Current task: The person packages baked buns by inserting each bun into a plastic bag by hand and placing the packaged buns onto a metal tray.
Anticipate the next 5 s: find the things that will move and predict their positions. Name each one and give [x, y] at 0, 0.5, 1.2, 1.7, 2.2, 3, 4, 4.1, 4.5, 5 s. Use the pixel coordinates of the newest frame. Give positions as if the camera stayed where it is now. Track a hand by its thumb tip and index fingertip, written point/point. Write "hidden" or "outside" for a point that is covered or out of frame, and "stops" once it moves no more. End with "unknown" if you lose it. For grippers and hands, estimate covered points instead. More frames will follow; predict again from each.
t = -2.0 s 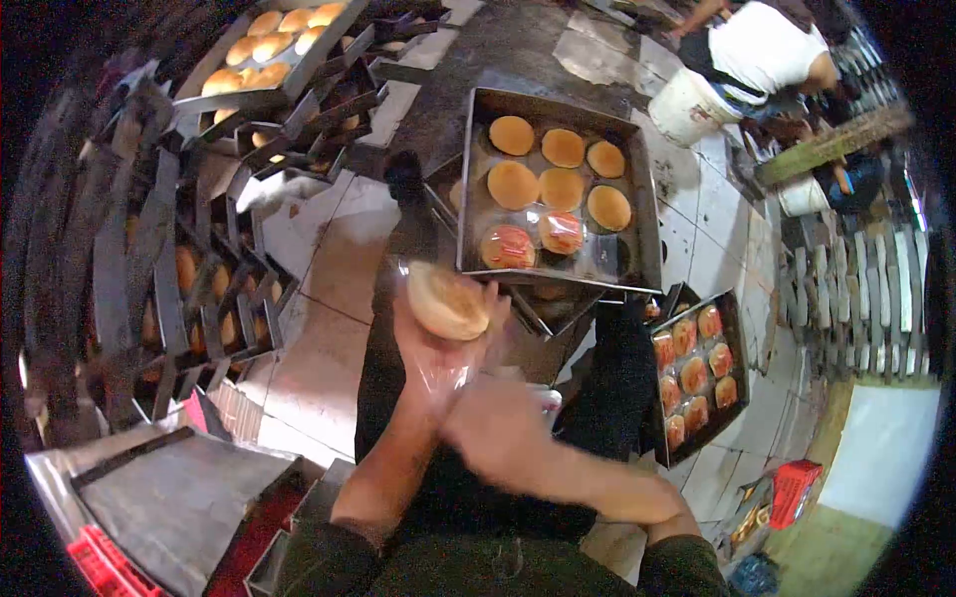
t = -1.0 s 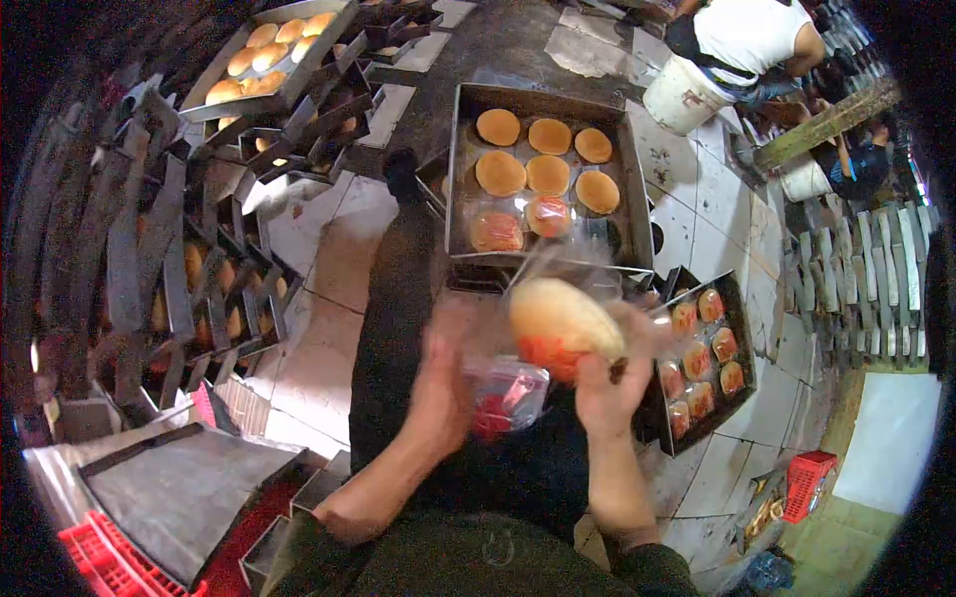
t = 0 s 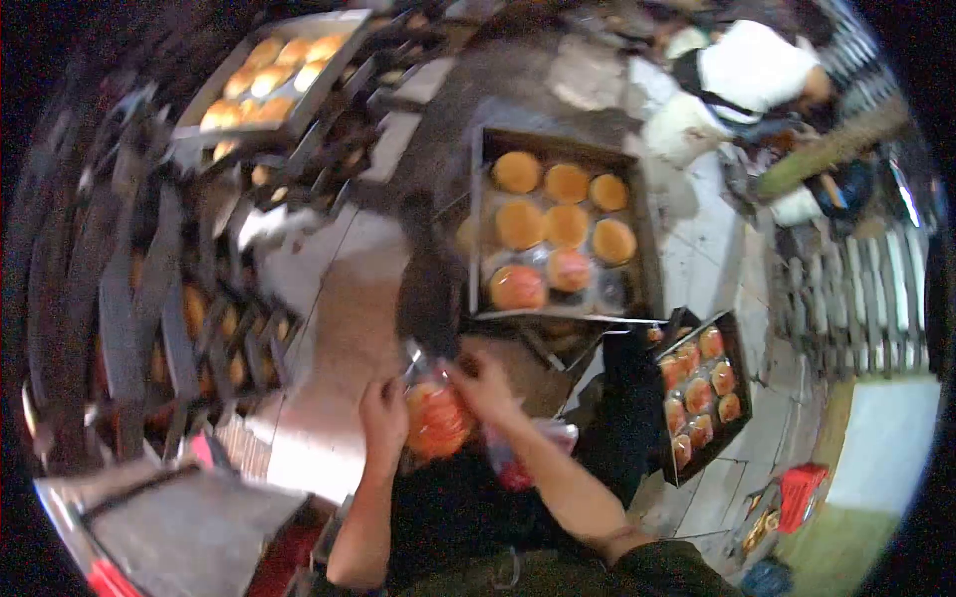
bun in clear red-printed bag: [438, 418] [420, 416] [405, 434] [624, 282] stops
round golden bun: [518, 225] [518, 225] [518, 225] [518, 225] [518, 225] [518, 225] [553, 275] [542, 319] [530, 419] [554, 402]
clear red-printed plastic bag: hidden hidden hidden hidden hidden [509, 398] [474, 334] [487, 355] [526, 405] [578, 427]
left hand: [397, 376]/[395, 377] [392, 402]/[390, 410] [395, 467]/[394, 456] [368, 438]/[374, 427] [470, 414]/[468, 406] [464, 400]/[455, 404] [446, 345]/[436, 331] [474, 353]/[464, 329] [543, 411]/[494, 357] [523, 421]/[559, 369]
right hand: [443, 365]/[453, 367] [484, 398]/[479, 390] [475, 464]/[474, 443] [711, 275]/[722, 260] [527, 485]/[516, 467] [568, 369]/[572, 368] [574, 223]/[563, 231] [569, 296]/[567, 281] [554, 457]/[591, 417] [585, 562]/[549, 435]

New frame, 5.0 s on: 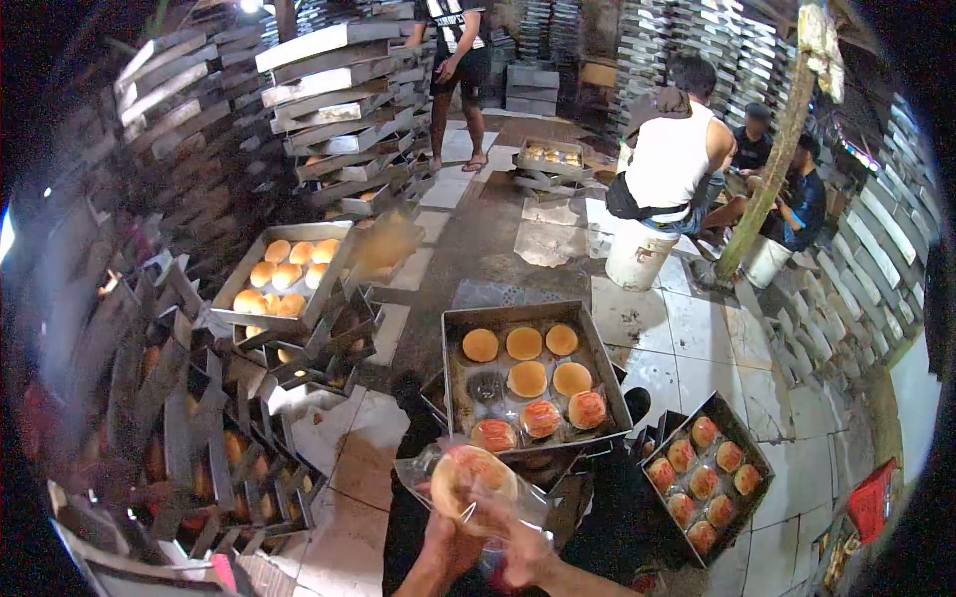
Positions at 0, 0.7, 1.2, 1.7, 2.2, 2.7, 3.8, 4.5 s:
round golden bun: [472, 485] [395, 474] [417, 462] [417, 471] [388, 473] [426, 559] hidden [480, 388]
clear red-printed plastic bag: [471, 488] [423, 502] [440, 482] [435, 489] [387, 476] [423, 548] hidden [480, 388]
left hand: [428, 480]/[465, 460] [334, 458]/[372, 434] [363, 454]/[401, 435] [371, 463]/[403, 443] [355, 484]/[391, 460] [397, 546]/[406, 545] [398, 556]/[403, 557] [369, 530]/[369, 523]
right hand: [484, 580]/[459, 499] [444, 532]/[440, 516] [490, 521]/[491, 508] [488, 528]/[488, 514] [511, 560]/[510, 509] [446, 524]/[454, 520] [452, 573]/[460, 555] [526, 400]/[537, 386]

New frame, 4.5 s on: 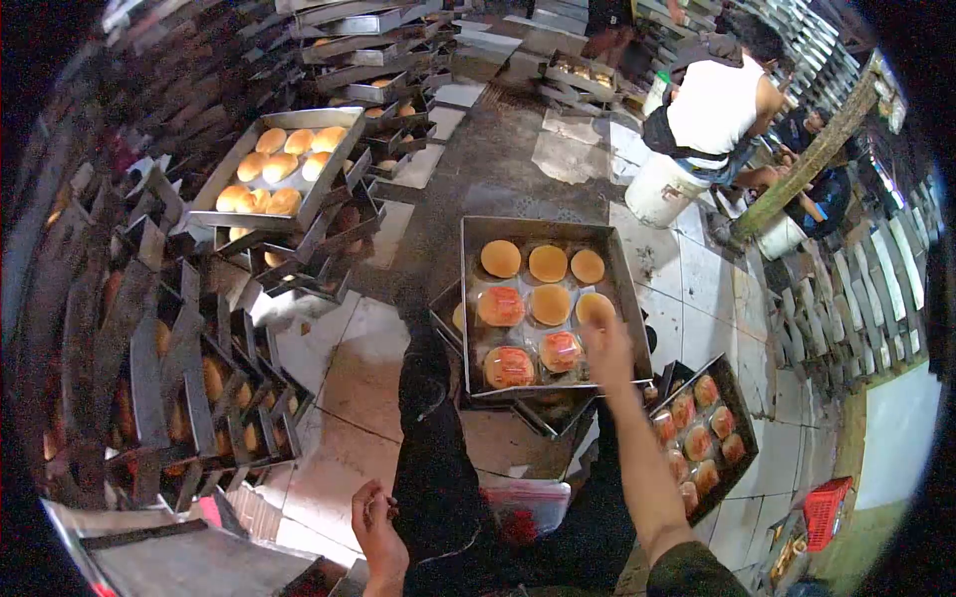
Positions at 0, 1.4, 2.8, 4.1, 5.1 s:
round golden bun: [550, 304] [550, 304] [541, 316] [465, 467] [417, 440]
clear red-printed plastic bag: hidden [489, 456] [446, 397] [437, 446] [410, 440]
left hand: [382, 492]/[381, 481] [510, 507]/[509, 505] [466, 411]/[476, 411] [430, 463]/[484, 442] [405, 447]/[435, 426]
right hand: [572, 340]/[585, 325] [622, 472]/[624, 462] [555, 300]/[557, 291] [528, 564]/[543, 541] [553, 576]/[538, 548]

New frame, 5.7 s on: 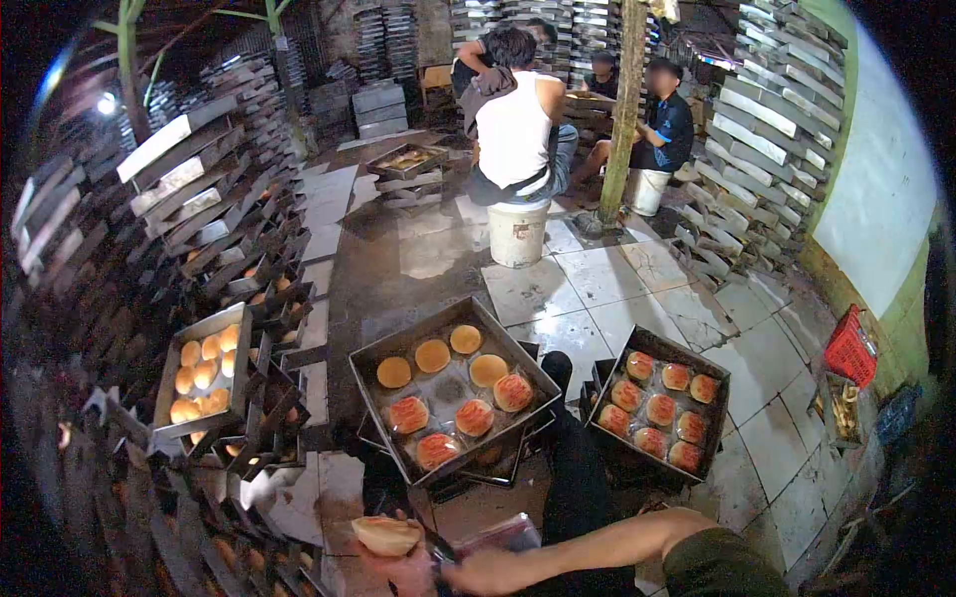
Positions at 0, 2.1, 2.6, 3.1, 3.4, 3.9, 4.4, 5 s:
round golden bun: [385, 534] hidden [448, 393] stops
round golden bun: [488, 369] [488, 369] [488, 369] [488, 369] [488, 369] [488, 369] [478, 379] [511, 495]
clear red-printed plastic bag: [400, 543] hidden [448, 393] stops
clear red-printed plastic bag: hidden hidden hidden hidden hidden [460, 494] [389, 464] [469, 519]
left hand: [346, 537]/[354, 516] [391, 591]/[400, 588] [344, 591]/[348, 583] [419, 563]/[423, 556] [481, 567]/[481, 554] [430, 511]/[430, 520] [404, 486]/[410, 491] [433, 522]/[433, 520]
right hand: [466, 584]/[462, 567] outside/[429, 585] [440, 373]/[449, 351] [494, 565]/[478, 555] [487, 546]/[485, 537] [476, 441]/[486, 443] [468, 373]/[480, 353] [510, 480]/[503, 469]

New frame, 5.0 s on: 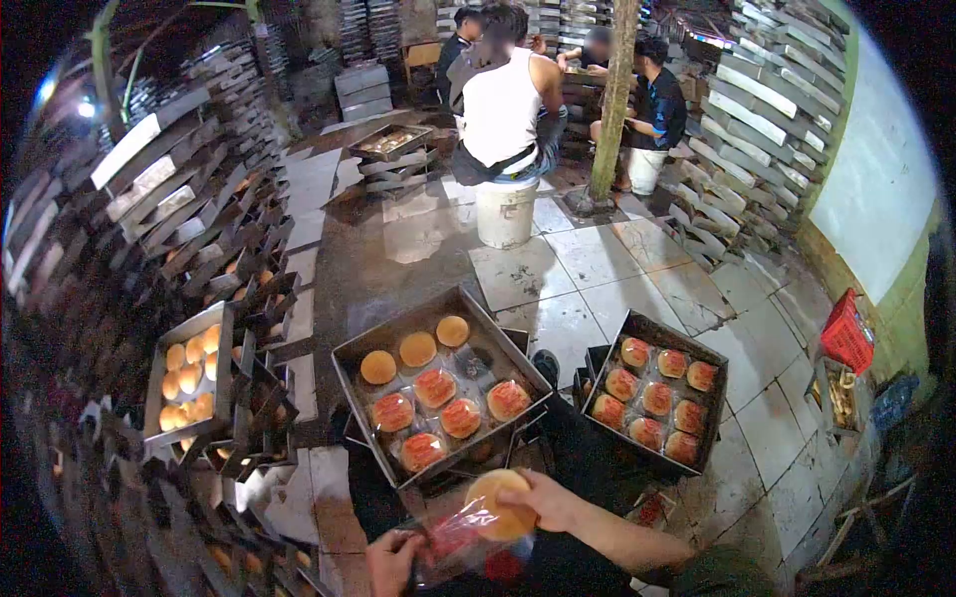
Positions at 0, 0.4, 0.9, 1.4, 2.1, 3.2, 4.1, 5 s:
round golden bun: [500, 503] [483, 496] [406, 530] [369, 524] [439, 499] [419, 568] [476, 355] [476, 355]
clear red-printed plastic bag: [456, 533] [426, 476] [404, 527] [392, 530] [434, 496] [425, 567] [476, 355] [476, 355]
left hand: [419, 535]/[419, 532] [362, 565]/[342, 533] [346, 549]/[374, 512] [310, 541]/[331, 510] [377, 559]/[396, 540] [376, 588]/[373, 591] [386, 567]/[383, 558] [425, 542]/[424, 539]
right hand: [497, 495]/[490, 480] [488, 540]/[486, 504] outside/[405, 553] [431, 563]/[430, 549] [449, 540]/[445, 485] [425, 550]/[437, 556] [482, 558]/[466, 547] [444, 470]/[452, 467]

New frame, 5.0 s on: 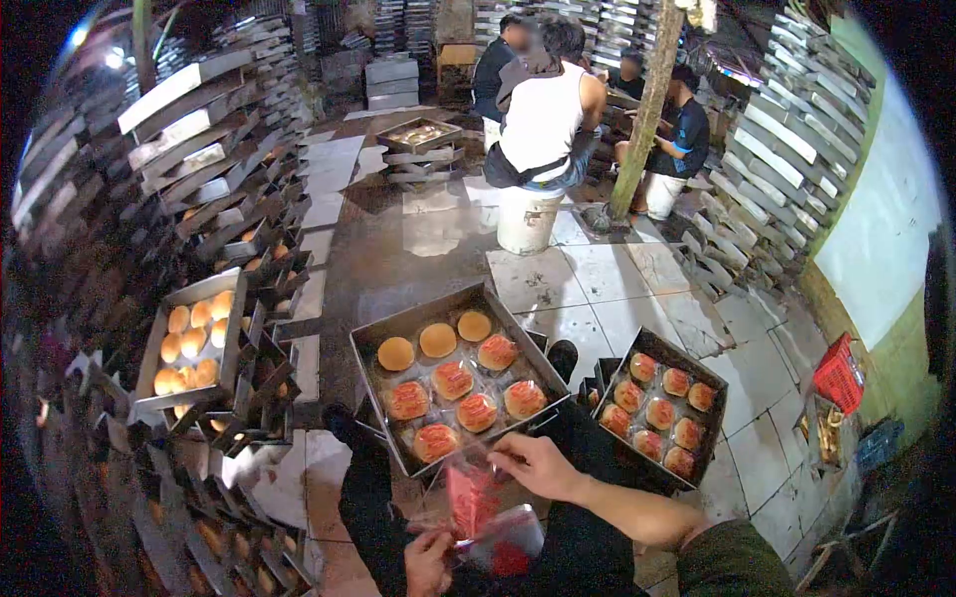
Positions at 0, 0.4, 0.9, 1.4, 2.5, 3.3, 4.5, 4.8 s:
round golden bun: [394, 354] [394, 354] [382, 361] [477, 467] [368, 530] [399, 534] [419, 564] [435, 587]
clear red-printed plastic bag: [469, 496] [361, 455] [357, 474] [442, 494] [384, 538] [406, 544] [421, 564] [431, 587]
left hand: [452, 530]/[450, 528] [363, 488]/[372, 493] [362, 476]/[373, 473] [414, 500]/[411, 496] [329, 532]/[352, 507] [363, 546]/[390, 514] [379, 590]/[379, 589] outside
right hand: [492, 454]/[496, 452] [450, 322]/[456, 332] [374, 365]/[385, 348] [480, 463]/[481, 433] [449, 560]/[440, 537] [497, 550]/[488, 501] [448, 546]/[453, 543] [455, 595]/[444, 567]

